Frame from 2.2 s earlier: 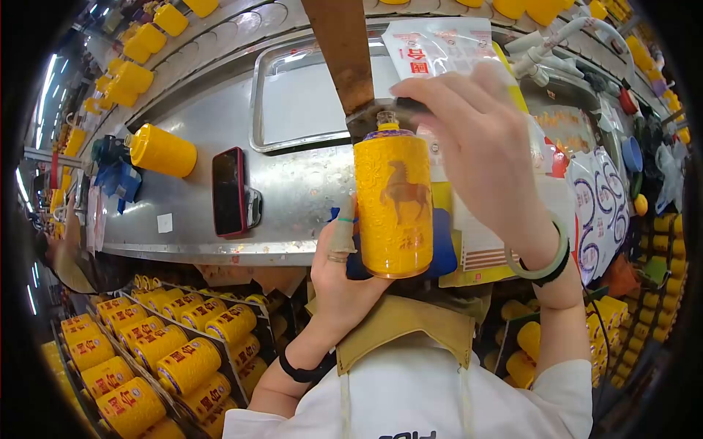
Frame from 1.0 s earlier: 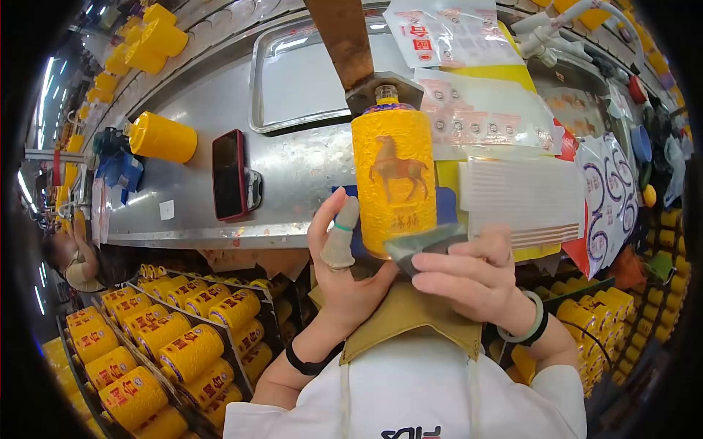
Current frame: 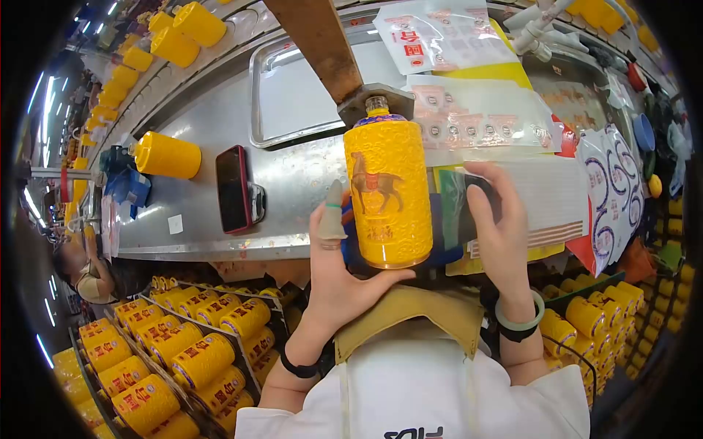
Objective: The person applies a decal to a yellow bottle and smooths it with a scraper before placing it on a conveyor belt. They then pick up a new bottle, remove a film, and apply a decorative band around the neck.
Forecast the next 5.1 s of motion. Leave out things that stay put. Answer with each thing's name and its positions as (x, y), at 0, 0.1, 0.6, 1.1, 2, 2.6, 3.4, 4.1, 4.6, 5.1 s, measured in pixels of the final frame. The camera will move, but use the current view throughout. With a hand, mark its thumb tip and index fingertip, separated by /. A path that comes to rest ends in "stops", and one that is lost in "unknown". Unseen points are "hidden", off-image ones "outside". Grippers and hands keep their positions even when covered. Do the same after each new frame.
green and black scraper: (464, 206) (461, 209) (443, 190) (394, 161) (482, 129) (392, 92) (429, 167) (471, 153) (447, 170) (397, 204)
left hand: (406, 261)/(344, 189) (412, 259)/(364, 176) (397, 240)/(361, 183) (396, 252)/(353, 193) (407, 251)/(370, 213) (414, 249)/(346, 187) (391, 246)/(352, 193) (407, 252)/(410, 201) (395, 246)/(417, 211) (403, 251)/(352, 194)
right hand: (473, 192)/(472, 173) (469, 196)/(466, 177) (456, 182)/(459, 155) (416, 150)/(394, 127) (494, 125)/(496, 100) (401, 114)/(390, 94) (434, 154)/(441, 131) (478, 154)/(489, 121) (455, 176)/(450, 156) (437, 217)/(418, 208)

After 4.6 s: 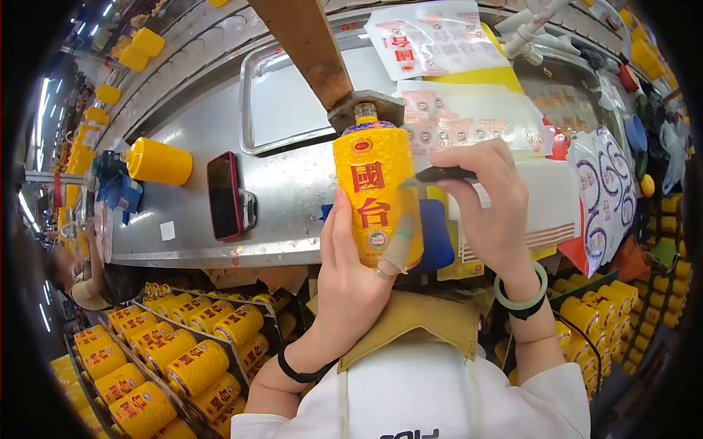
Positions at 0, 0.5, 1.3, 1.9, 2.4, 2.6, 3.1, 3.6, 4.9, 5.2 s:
yellow bottle with horse and red lettering: (378, 195) (374, 200) (372, 201) (374, 203) (376, 203) (376, 202) (370, 197) (371, 198) (389, 203) (384, 242)
green and black scraper: (437, 177) (387, 213) (447, 253) (467, 239) (462, 194) (416, 186) (380, 147) (462, 175) (429, 286) (491, 300)
left hand: (386, 253)/(407, 218) (394, 258)/(342, 201) (366, 266)/(358, 258) (380, 262)/(366, 245) (391, 265)/(350, 230) (397, 258)/(335, 212) (408, 253)/(367, 197) (405, 257)/(348, 193) (356, 168)/(371, 170) (337, 211)/(367, 196)
right hand: (445, 183)/(440, 164) (427, 224)/(408, 216) (454, 241)/(453, 224) (485, 223)/(478, 205) (476, 188)/(480, 153) (433, 188)/(423, 155) (399, 141)/(383, 114) (467, 165)/(469, 146) (392, 270)/(424, 259) (433, 309)/(471, 266)

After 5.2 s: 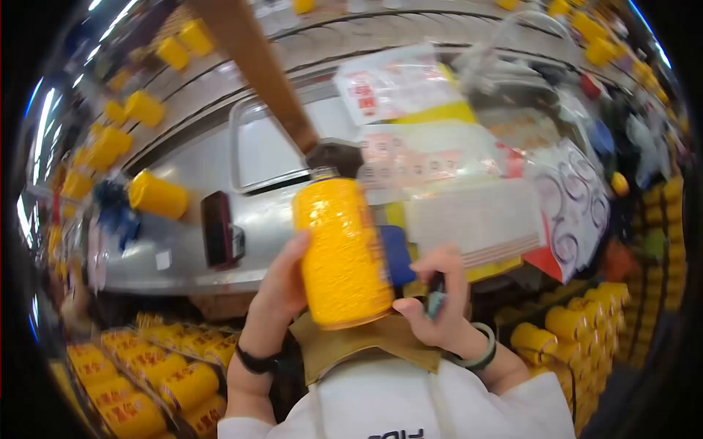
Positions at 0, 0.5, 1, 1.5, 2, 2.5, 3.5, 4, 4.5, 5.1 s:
yellow bottle with horse and red lettering: (342, 250) (399, 310) (483, 335) (124, 246) (116, 184) (131, 175) stops
plain yellow bottle: (159, 195) (159, 195) (159, 195) (159, 195) (159, 195) (159, 195) (252, 234) (353, 224) (349, 222) (355, 224)
green and black scraper: (435, 294) (470, 296) (529, 376) (523, 255) (434, 236) (436, 226) (361, 300) (391, 272) (399, 134) hidden
left hand: (307, 230)/(335, 222) (345, 323)/(313, 217) (442, 367)/(450, 270) (140, 240)/(116, 243) (121, 173)/(110, 188) (135, 163)/(125, 180) (171, 223)/(222, 180) (347, 207)/(338, 192) (368, 238)/(336, 200) (364, 245)/(306, 188)
right hand: (385, 303)/(414, 267) (455, 290)/(483, 283) (509, 361)/(540, 349) (505, 236)/(506, 225) (419, 216)/(418, 205) (420, 210)/(421, 198) (331, 309)/(317, 243) (361, 284)/(368, 210) (379, 138)/(376, 126) (295, 118)/(300, 106)

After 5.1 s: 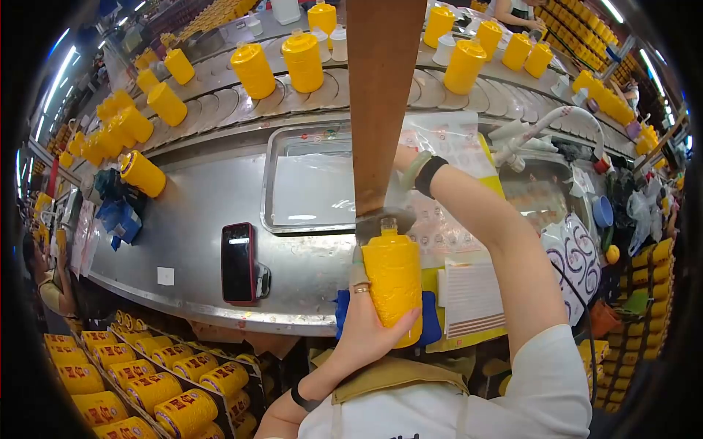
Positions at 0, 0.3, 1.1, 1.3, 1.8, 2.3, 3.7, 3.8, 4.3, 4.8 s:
plain yellow bottle: (392, 285) (393, 286) (384, 277) (374, 279) (371, 278) (370, 279) (382, 286) (383, 288) (394, 289) (393, 285)
green and black scraper: hidden hidden (569, 204) (633, 288) (605, 275) (575, 261) (543, 205) (539, 199) (484, 230) (447, 234)
white backing paper sheet: (327, 189) (322, 175) (537, 178) (622, 253) hidden hidden hidden hidden hidden hidden
purple decorative neck band: hidden hidden hidden hidden hidden hidden hidden (529, 201) (456, 213) (420, 218)
left hand: (406, 310)/(360, 252) (405, 310)/(362, 252) (414, 311)/(389, 262) (406, 305)/(378, 261) (402, 307)/(374, 259) (406, 305)/(376, 264) (410, 307)/(373, 256) (398, 298)/(363, 248) (414, 297)/(362, 242) (405, 265)/(373, 217)
right hand: (342, 166)/(344, 153) (334, 161)/(337, 141) (564, 182)/(561, 166) (628, 276)/(633, 270) (580, 315)/(581, 318) (567, 261)/(566, 248) (536, 203)/(539, 203) (526, 196)/(525, 202) (454, 228)/(449, 202) (418, 237)/(419, 198)

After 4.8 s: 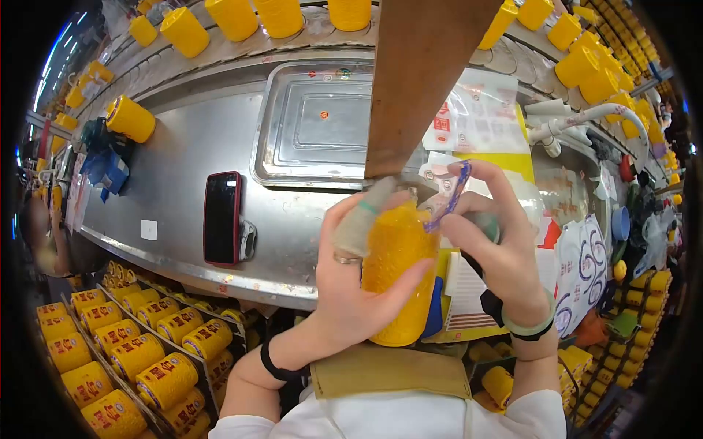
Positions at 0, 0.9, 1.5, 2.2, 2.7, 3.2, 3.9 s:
green and black scraper: (483, 228) (474, 219) (476, 222) (495, 241) (469, 253) stops
purple decorative neck band: (451, 200) (433, 211) (433, 212) (422, 215) (411, 218) stops
left hand: (422, 260)/(389, 192) (423, 272)/(378, 207) (432, 276)/(391, 210) (426, 270)/(400, 215) (411, 271)/(387, 216) (433, 285)/(408, 217) (428, 280)/(398, 215)
right hand: (445, 225)/(454, 173) (444, 214)/(455, 170) (443, 215)/(454, 171) (464, 219)/(464, 206) (434, 234)/(432, 219) (436, 236)/(427, 219) (433, 235)/(424, 219)

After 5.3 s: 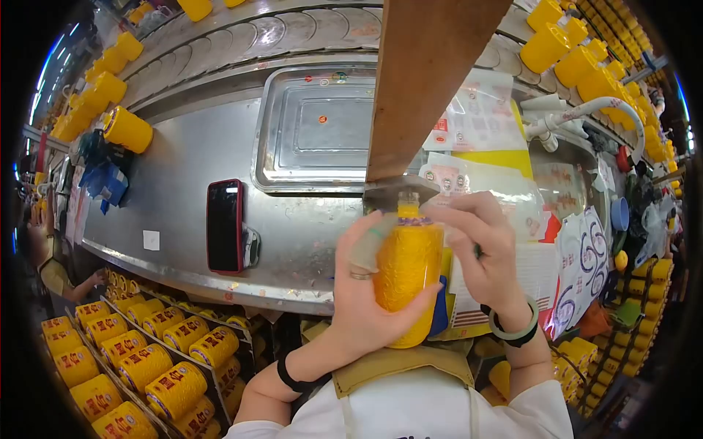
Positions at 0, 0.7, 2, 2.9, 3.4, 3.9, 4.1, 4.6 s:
green and black scraper: (478, 250) (477, 250) (467, 265) (465, 264) (488, 275) (450, 330) (436, 347) (431, 345)
left hand: (421, 282)/(392, 218) (414, 288)/(380, 217) (411, 288)/(385, 220) (386, 269)/(370, 207) (362, 207)/(403, 198) (342, 201)/(381, 203) (347, 197)/(381, 205) (355, 201)/(383, 203)
right hand: (445, 232)/(433, 215) (442, 235)/(433, 214) (435, 250)/(429, 222) (434, 249)/(425, 222) (490, 265)/(473, 247) (405, 328)/(441, 263) (421, 335)/(440, 280) (427, 335)/(440, 281)

